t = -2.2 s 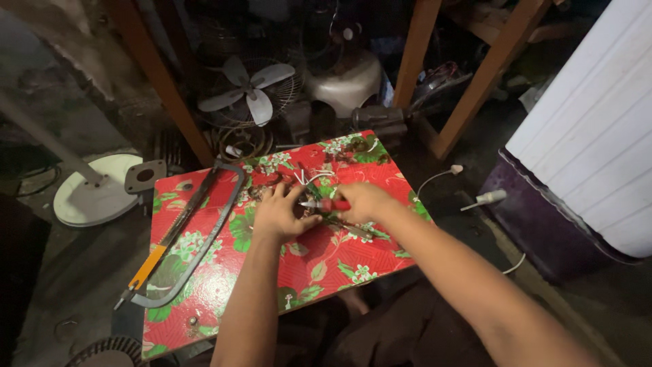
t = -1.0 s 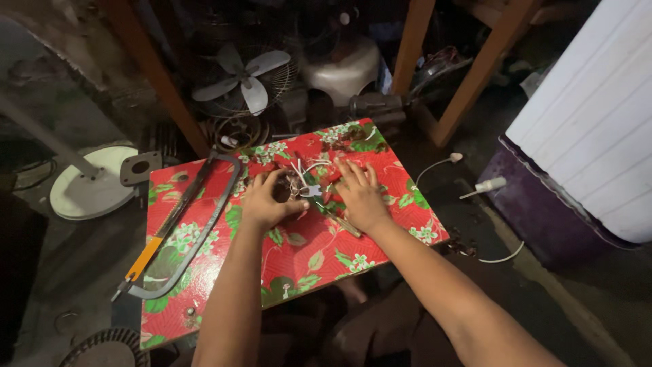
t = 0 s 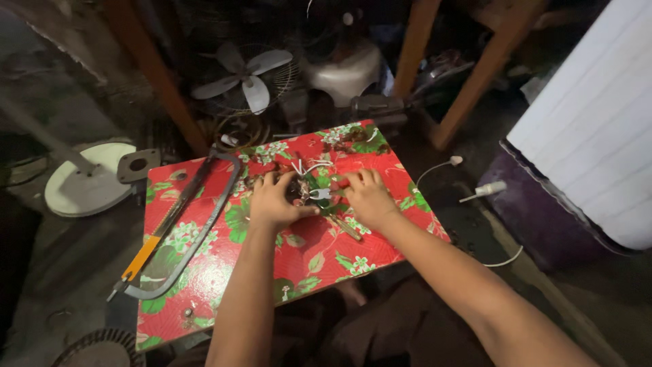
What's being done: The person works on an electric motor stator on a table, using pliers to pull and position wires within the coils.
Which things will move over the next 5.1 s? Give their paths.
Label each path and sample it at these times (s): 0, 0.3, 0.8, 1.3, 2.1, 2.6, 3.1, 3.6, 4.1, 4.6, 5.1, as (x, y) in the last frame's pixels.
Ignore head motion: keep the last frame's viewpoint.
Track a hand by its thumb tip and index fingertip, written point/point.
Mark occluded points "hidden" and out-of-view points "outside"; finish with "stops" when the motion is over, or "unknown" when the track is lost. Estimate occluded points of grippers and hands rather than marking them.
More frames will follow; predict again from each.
red-handled pliers: (338, 193) (339, 195) (347, 189) (341, 191) (340, 189) (340, 193) (340, 194) (337, 192) (349, 180) stops
left hand: (317, 214)/(294, 173) (317, 216)/(295, 174) (316, 216)/(297, 174) (314, 209)/(295, 174) (312, 207)/(294, 173) (313, 208)/(294, 174) (313, 208)/(295, 173) (313, 205)/(293, 172) (312, 197)/(294, 173) (305, 190)/(295, 175) (306, 190)/(296, 174)
right hand: (355, 201)/(350, 194) (357, 210)/(352, 200) (362, 203)/(356, 192) (358, 201)/(356, 197) (356, 200)/(352, 194) (357, 206)/(349, 194) (356, 205)/(350, 198) (356, 208)/(352, 200) (356, 198)/(356, 186) (357, 194)/(359, 180) (353, 193)/(360, 179)

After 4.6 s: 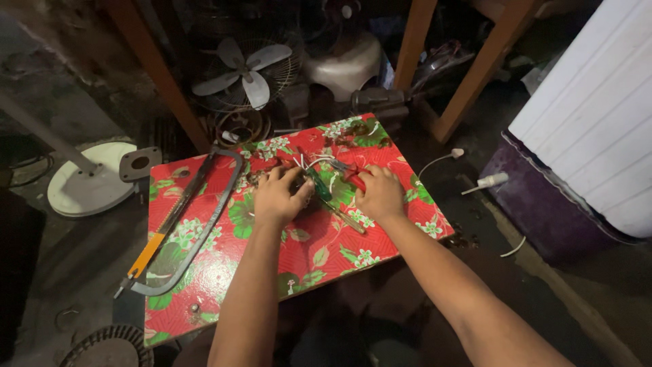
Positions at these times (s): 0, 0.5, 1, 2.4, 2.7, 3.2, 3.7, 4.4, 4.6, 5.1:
olive-handled screwdriver: (346, 219) (346, 219) (346, 219) (332, 198) (331, 198) (331, 198) (317, 191) (317, 193) stops
left hand: (309, 187)/(298, 172) (310, 187)/(299, 171) (299, 185)/(298, 169) (300, 184)/(293, 169) (300, 183)/(294, 169) (301, 183)/(293, 168) (322, 210)/(290, 168) stops
right hand: (360, 190)/(363, 176) (356, 189)/(363, 175) (351, 190)/(353, 178) (328, 195)/(340, 208) (328, 194)/(337, 204) (328, 194)/(337, 203) (326, 199)/(329, 196) (321, 198)/(327, 193) (329, 204)/(330, 201) (320, 195)/(329, 197)

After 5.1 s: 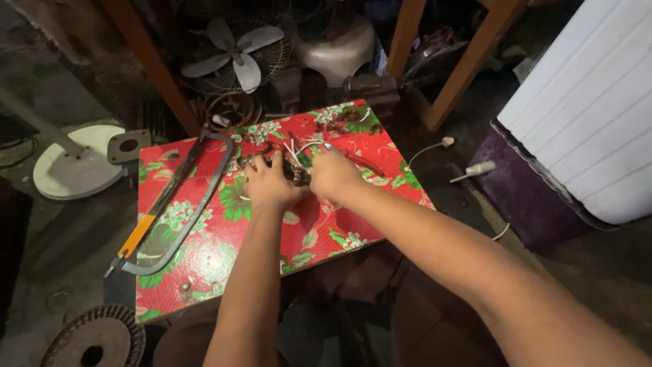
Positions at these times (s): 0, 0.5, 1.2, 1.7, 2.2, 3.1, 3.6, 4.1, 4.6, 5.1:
red-handled pliers: (356, 160) (356, 160) (339, 161) (332, 162) (309, 149) (303, 147) (302, 147) (311, 149) (323, 153) (308, 140)
olive-handled screwdriver: (311, 178) (315, 180) (330, 187) stops
right hand: (313, 176)/(322, 179) (317, 176)/(315, 189) (358, 189)/(359, 181) (357, 173)/(349, 167) (341, 153)/(344, 151) (338, 152)/(341, 146) (322, 142)/(316, 128) (339, 153)/(343, 152) (359, 166)/(349, 159) (340, 150)/(339, 140)

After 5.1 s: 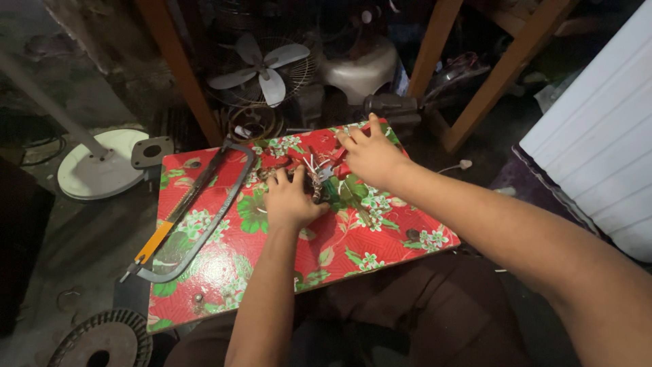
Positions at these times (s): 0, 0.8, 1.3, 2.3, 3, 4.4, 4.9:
red-handled pliers: (339, 162) (339, 167) (354, 191) (360, 179) (354, 182) (359, 178) (346, 196)
right hand: (361, 169)/(361, 159) (361, 175)/(361, 163) (369, 204)/(358, 206) (362, 198)/(362, 190) (358, 200)/(356, 187) (361, 196)/(365, 183) (361, 209)/(356, 182)

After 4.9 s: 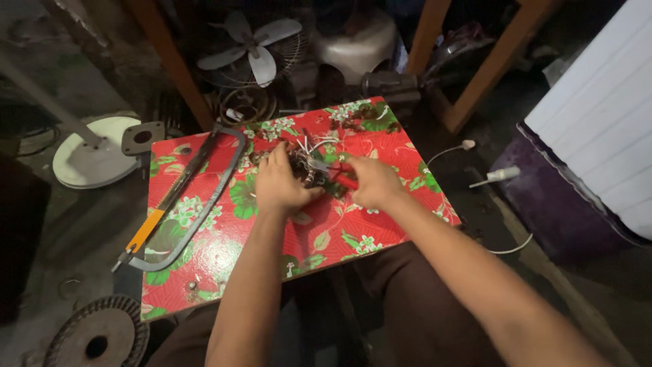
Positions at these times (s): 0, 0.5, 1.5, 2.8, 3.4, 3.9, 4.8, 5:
red-handled pliers: (339, 174) (337, 176) (370, 108) (337, 172) (351, 154) (362, 151) (380, 150) (380, 150)
olive-handled screwdriver: (343, 184) (343, 184) (343, 184) (343, 184) (343, 184) (343, 184) (321, 135) (334, 110)
left hand: (319, 191)/(281, 142) (320, 191)/(278, 139) (318, 190)/(285, 141) (319, 190)/(285, 141) (318, 188)/(285, 142) (317, 190)/(287, 144) (318, 190)/(292, 148) (318, 189)/(292, 147)
right hand: (354, 188)/(348, 160) (359, 165)/(358, 127) (363, 151)/(365, 131) (366, 182)/(361, 164) (364, 170)/(363, 155) (366, 171)/(360, 150) (327, 146)/(325, 141) (325, 137)/(318, 129)

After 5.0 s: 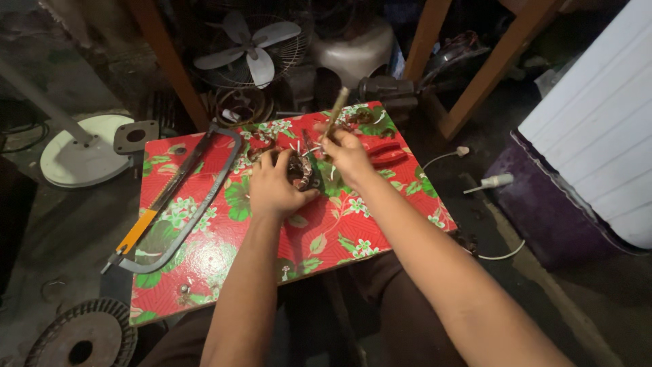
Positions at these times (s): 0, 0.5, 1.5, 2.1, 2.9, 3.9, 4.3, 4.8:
motor stator with copper coils: (294, 171) (297, 171) (296, 170) (296, 170) (292, 170) (292, 173) (279, 170) (279, 170)
olive-handled screwdriver: (334, 116) (331, 132) (333, 148) (345, 156) (336, 172) (336, 172) stops
left hand: (316, 194)/(291, 151) (315, 193)/(290, 151) (315, 192)/(290, 151) (315, 192)/(290, 153) (314, 180)/(284, 148) (312, 187)/(283, 149) (346, 196)/(357, 174) (332, 178)/(342, 164)
right hand: (323, 142)/(317, 134) (313, 156)/(313, 152) (315, 160)/(321, 156) (316, 163)/(325, 159) (311, 164)/(321, 167) (307, 164)/(318, 166) (321, 166)/(319, 161) (320, 166)/(323, 157)

